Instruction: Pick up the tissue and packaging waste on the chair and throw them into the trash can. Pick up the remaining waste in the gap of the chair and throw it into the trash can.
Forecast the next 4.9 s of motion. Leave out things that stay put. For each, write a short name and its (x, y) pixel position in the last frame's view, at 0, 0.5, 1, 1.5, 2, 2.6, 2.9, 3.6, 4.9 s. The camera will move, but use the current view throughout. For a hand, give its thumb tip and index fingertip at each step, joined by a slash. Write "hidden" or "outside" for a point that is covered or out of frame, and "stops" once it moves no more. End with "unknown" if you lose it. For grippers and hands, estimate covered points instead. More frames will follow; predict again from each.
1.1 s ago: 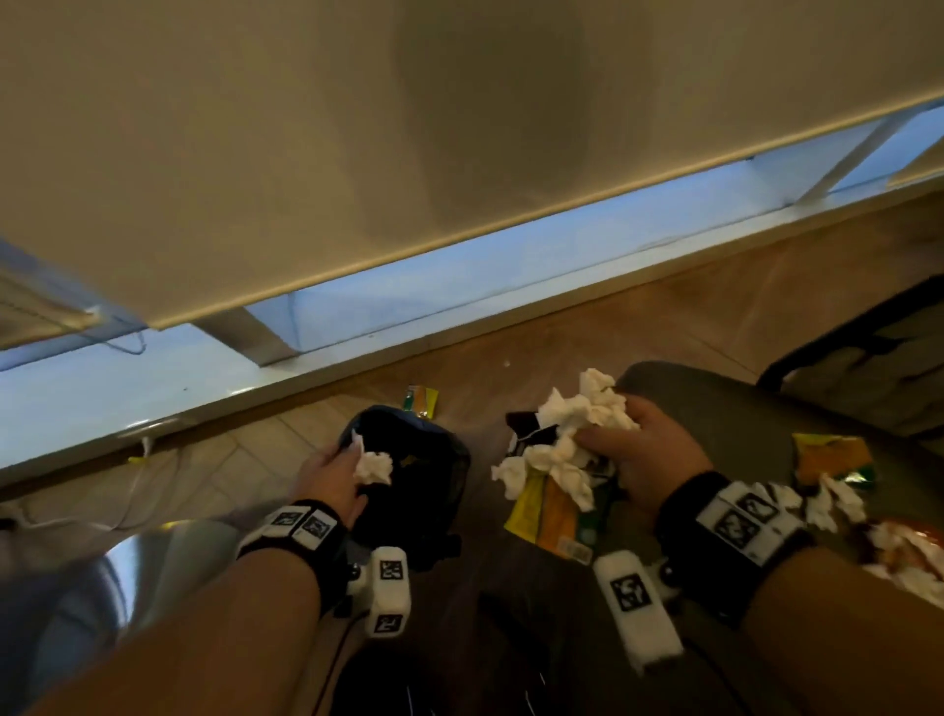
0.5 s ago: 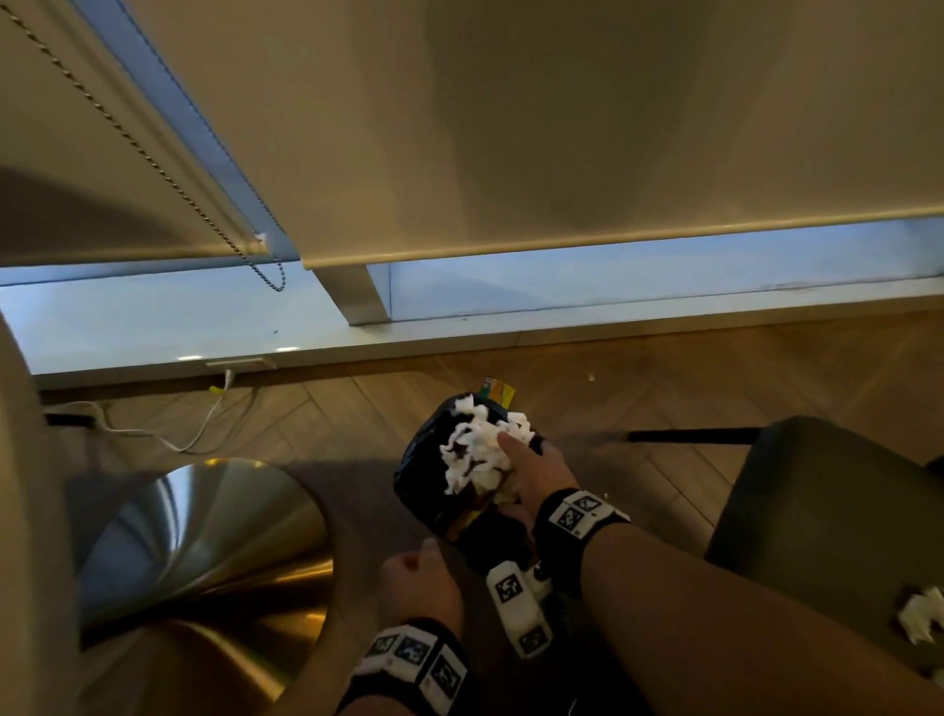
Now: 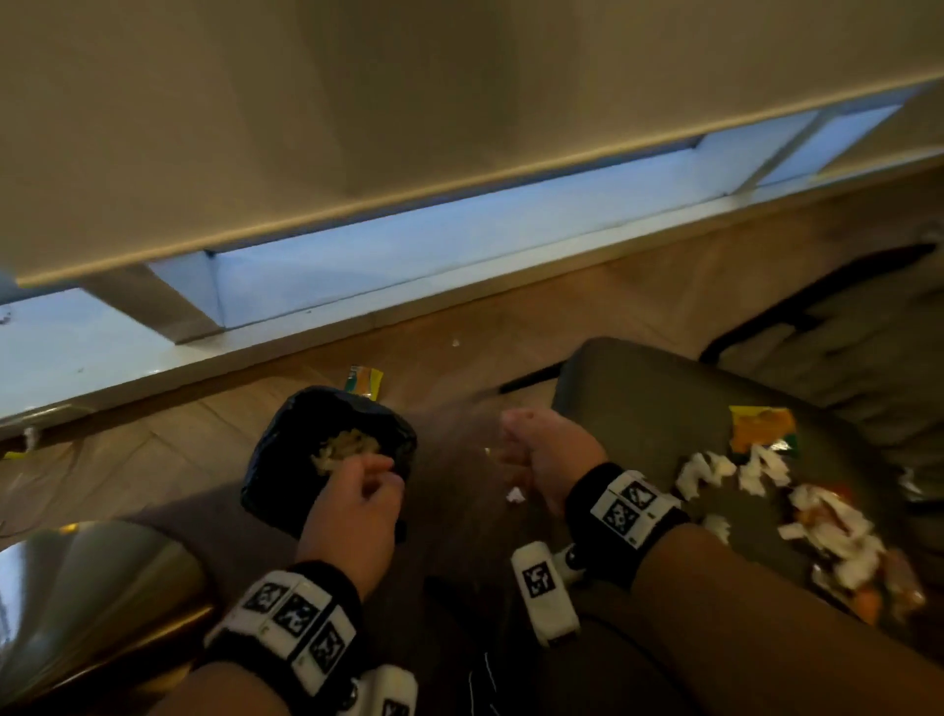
white tissue with small green wrapper: (704, 472) (704, 472) (766, 529) (756, 496) (288, 501) hidden hidden hidden hidden
orange wrapper with white tissues: (830, 524) (830, 524) (776, 505) (911, 491) (570, 460) (353, 458) (341, 464) hidden hidden
crumpled white tissue: (763, 469) (763, 469) (763, 469) (763, 469) (763, 469) (763, 469) (763, 469) (763, 469) (727, 489)
long white tissue with dark orange wrapper: hidden (779, 581) (779, 581) (779, 581) (779, 581) (779, 581) (779, 581) (779, 581) (884, 483)
small silver foil scrap: hidden (927, 484) (927, 484) (927, 484) (927, 484) (927, 484) (927, 484) (927, 484) outside
left hand: (395, 470)/(393, 457) (772, 628)/(776, 482) (759, 563)/(747, 546) (762, 463)/(759, 460) (291, 476)/(270, 476) (261, 539)/(293, 560) (272, 555)/(278, 567) (744, 508)/(740, 417) (751, 502)/(749, 458)
right hand: (502, 417)/(501, 423) (889, 592)/(935, 526) (799, 536)/(804, 483) (906, 502)/(917, 499) (565, 475)/(567, 465) (331, 474)/(340, 474) (333, 457)/(352, 447) (720, 622)/(763, 510) (902, 490)/(883, 488)

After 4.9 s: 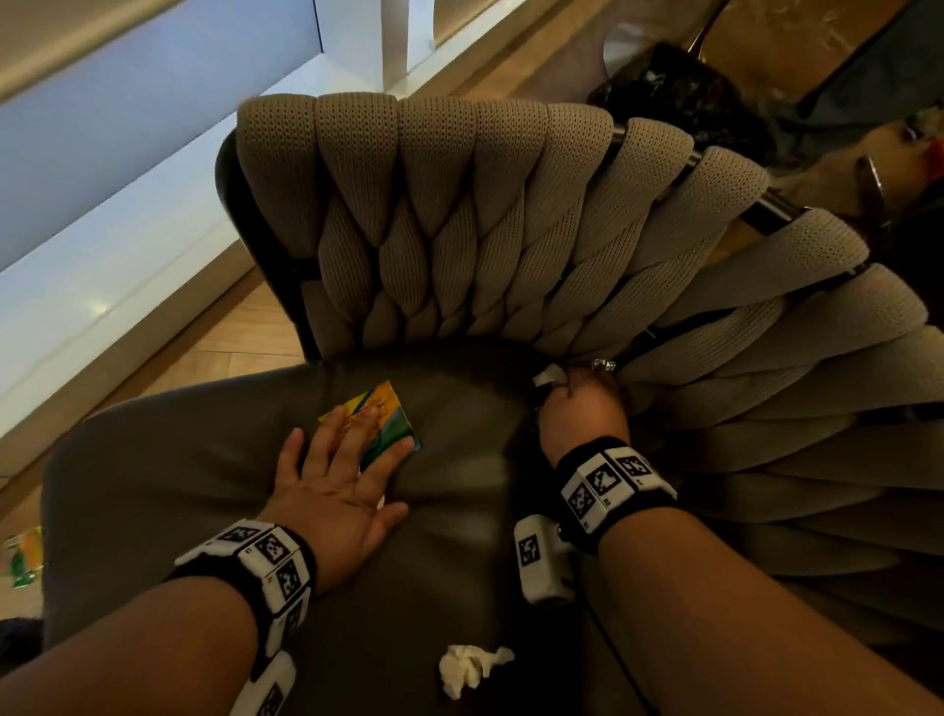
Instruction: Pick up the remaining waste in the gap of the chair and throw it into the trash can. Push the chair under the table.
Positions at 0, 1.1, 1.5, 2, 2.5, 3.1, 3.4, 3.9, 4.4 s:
yellow-green snack packet: (375, 422) outside outside hidden hidden hidden hidden hidden hidden
long white tissue with dark orange wrapper: (550, 378) outside outside outside hidden hidden hidden hidden hidden
small silver foil scrap: (603, 365) outside outside hidden hidden hidden hidden hidden hidden
gray chair with woven back: (472, 472) (472, 472) (472, 472) (472, 472) (472, 472) (496, 471) (481, 545) outside outside
left hand: (404, 502)/(400, 438) outside outside outside outside outside outside unknown
right hand: (560, 382)/(553, 383) outside outside outside outside outside outside unknown

